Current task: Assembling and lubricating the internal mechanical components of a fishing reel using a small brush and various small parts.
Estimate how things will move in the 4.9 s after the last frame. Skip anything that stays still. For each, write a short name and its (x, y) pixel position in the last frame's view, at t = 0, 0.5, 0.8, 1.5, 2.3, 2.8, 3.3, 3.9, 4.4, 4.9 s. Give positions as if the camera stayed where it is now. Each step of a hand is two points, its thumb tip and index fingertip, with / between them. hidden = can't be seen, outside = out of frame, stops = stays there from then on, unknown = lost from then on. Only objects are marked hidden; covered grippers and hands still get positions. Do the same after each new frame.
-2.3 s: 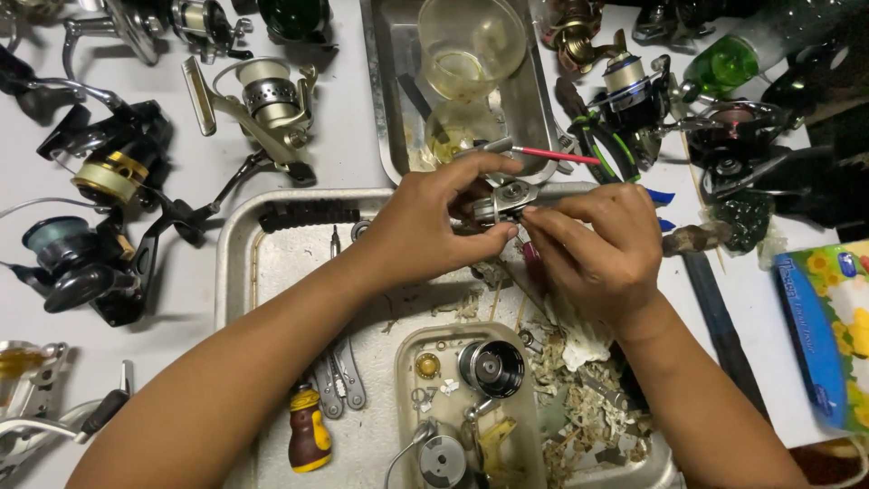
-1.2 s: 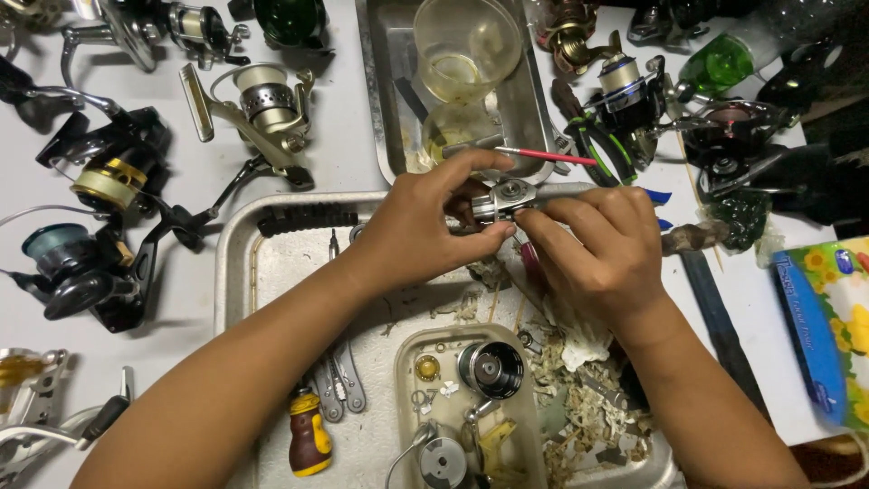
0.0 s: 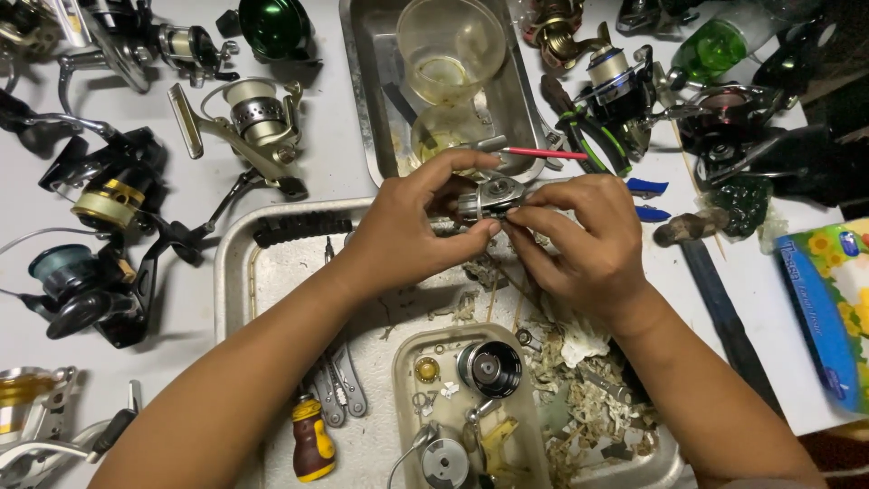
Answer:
silver fishing reel body: (489, 198) (490, 200) (488, 198) (493, 202) (494, 232) (514, 217) (515, 221) (520, 224) stops
left hand: (488, 231)/(491, 163) (488, 230)/(494, 163) (484, 231)/(490, 164) (490, 228)/(498, 166) (471, 246)/(495, 191) (501, 230)/(499, 212) (495, 236)/(494, 215) (500, 236)/(500, 219) stops
right hand: (510, 210)/(512, 214) (509, 211)/(511, 214) (507, 212)/(509, 212) (510, 211)/(514, 221) (501, 247)/(503, 220) (523, 226)/(526, 207) (518, 229)/(528, 206) (521, 242)/(529, 206) (523, 243)/(530, 205) (525, 242)/(526, 214)

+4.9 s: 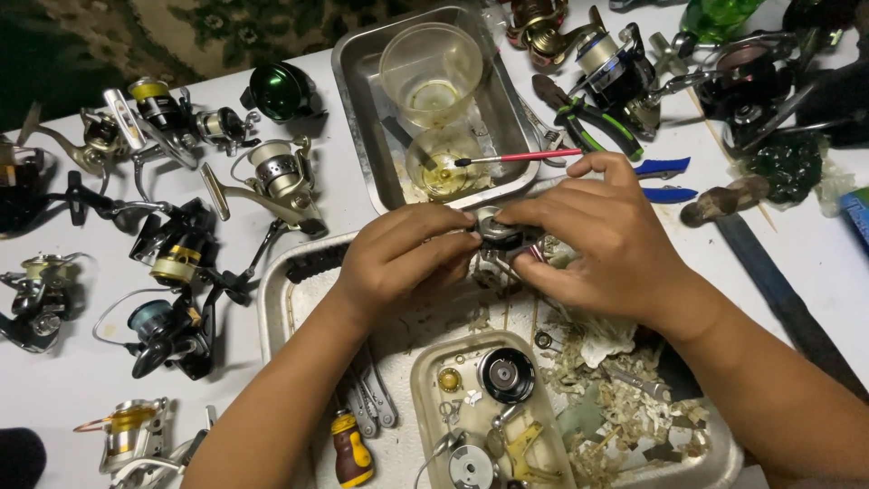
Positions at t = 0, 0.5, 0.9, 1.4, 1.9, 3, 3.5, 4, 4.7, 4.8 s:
silver fishing reel body: (498, 235) (495, 239) (495, 239) (495, 237) (498, 241) (493, 227) (490, 229) (492, 222) stops
left hand: (471, 252)/(473, 237) (471, 261)/(471, 239) (471, 266)/(468, 240) (470, 259)/(469, 241) (479, 256)/(469, 242) (475, 244)/(483, 191) (470, 247)/(480, 196) (480, 259)/(484, 192) (465, 239)/(475, 197) (466, 245)/(477, 194)
right hand: (511, 248)/(503, 221) (509, 250)/(504, 224) (507, 253)/(496, 222) (506, 256)/(496, 223) (507, 255)/(499, 224) (504, 245)/(497, 209) (507, 247)/(495, 211) (515, 237)/(498, 192) (515, 232)/(502, 178) (513, 234)/(504, 181)

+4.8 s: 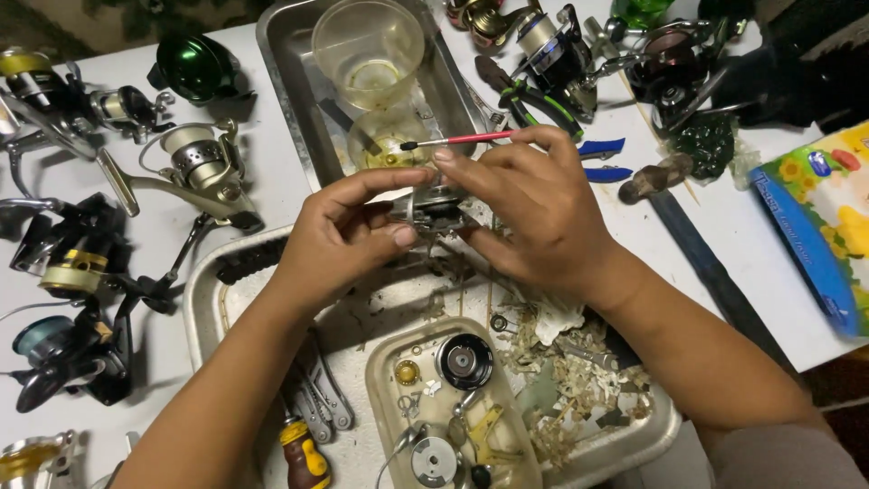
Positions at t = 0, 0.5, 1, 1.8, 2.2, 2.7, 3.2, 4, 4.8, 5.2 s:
silver fishing reel body: (433, 204) (426, 209) (416, 203) (420, 196) (421, 200) (424, 202) (423, 202) (432, 205) (448, 220) (446, 217)
small red-handled brush: hidden hidden (584, 271) (656, 201) (606, 175) (597, 175) (612, 161) (661, 176) (636, 197) (618, 229)
left hand: (414, 230)/(422, 176) (417, 235)/(425, 188) (410, 238)/(402, 188) (418, 227)/(407, 178) (419, 233)/(408, 184) (425, 236)/(414, 187) (423, 234)/(412, 186) (430, 241)/(417, 190) (439, 257)/(430, 208) (443, 256)/(433, 204)
right hand: (462, 218)/(450, 159) (454, 225)/(453, 156) (596, 267)/(582, 259) (619, 199)/(625, 193) (586, 185)/(590, 184) (574, 185)/(584, 186) (587, 173)/(595, 176) (610, 186)/(614, 174) (600, 209)/(596, 186) (575, 236)/(578, 210)

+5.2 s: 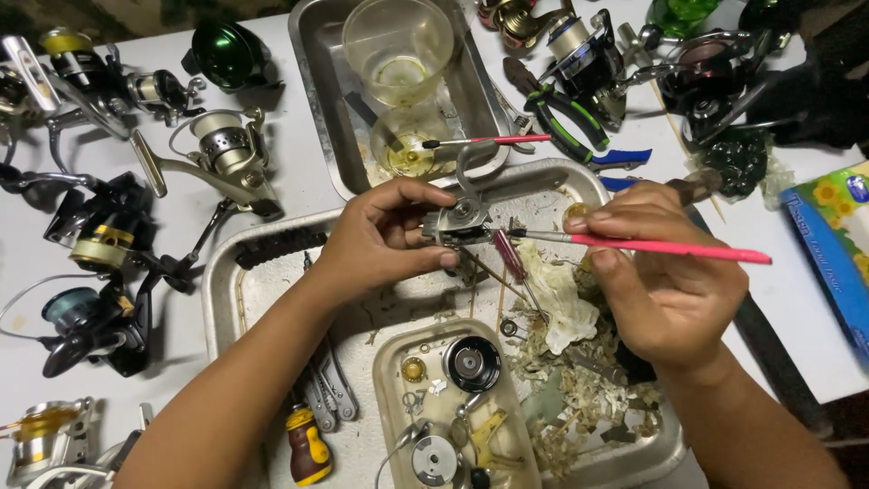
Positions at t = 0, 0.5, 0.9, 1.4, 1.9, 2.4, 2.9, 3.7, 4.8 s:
small red-handled brush: (635, 246) (577, 270) (572, 261) (583, 237) (574, 239) (574, 236) (569, 250) (556, 281) (555, 289)
right hand: (591, 250)/(596, 224) (537, 260)/(538, 251) (532, 259)/(530, 245) (543, 241)/(547, 222) (534, 246)/(537, 226) (533, 240)/(537, 229) (530, 244)/(531, 234) (527, 270)/(518, 259) (531, 272)/(517, 270)

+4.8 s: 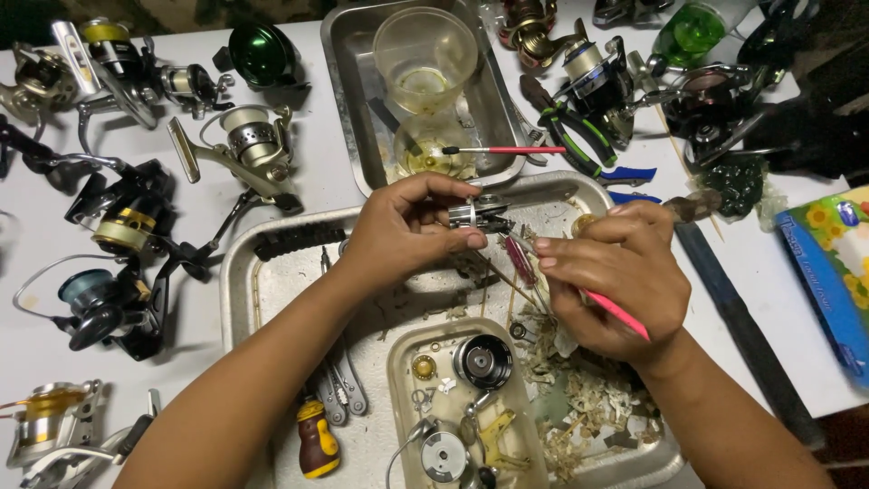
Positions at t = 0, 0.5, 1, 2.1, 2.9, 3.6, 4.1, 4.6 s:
silver fishing reel body: (479, 213) (480, 214) (480, 213) (499, 240) (501, 247) (502, 245) (496, 238) (494, 238)
small red-handled brush: (578, 285) (569, 282) (580, 286) (561, 242) (546, 247) (552, 240) (728, 204) (628, 207)
left hand: (480, 240)/(473, 199) (480, 241)/(473, 200) (479, 239)/(471, 201) (498, 273)/(496, 225) (502, 277)/(500, 232) (501, 276)/(500, 230) (494, 269)/(491, 224) (493, 268)/(489, 224)
right hand: (555, 269)/(543, 266) (545, 270)/(535, 260) (555, 274)/(546, 265) (540, 265)/(544, 244) (522, 260)/(525, 249) (526, 259)/(530, 239) (691, 191)/(685, 187) (617, 210)/(606, 196)

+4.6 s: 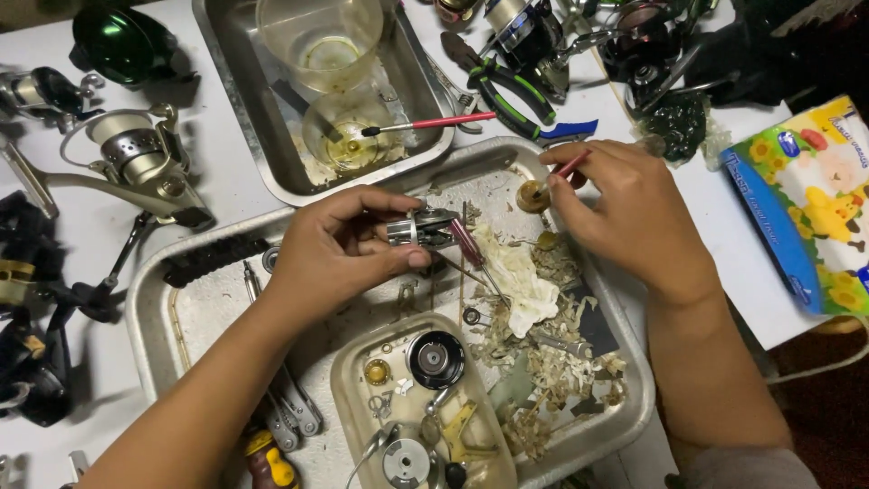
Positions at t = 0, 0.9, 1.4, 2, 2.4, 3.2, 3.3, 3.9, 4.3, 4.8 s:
small red-handled brush: (565, 171) (573, 150) (617, 171) (552, 206) (554, 213) (542, 227) (537, 232) (532, 261) (529, 275) (534, 274)
right hand: (554, 177)/(542, 162) (562, 159)/(550, 133) (586, 174)/(587, 153) (524, 220)/(520, 195) (531, 220)/(527, 199) (515, 236)/(514, 215) (508, 232)/(511, 221) (501, 260)/(502, 253) (506, 271)/(499, 273) (509, 266)/(501, 272)

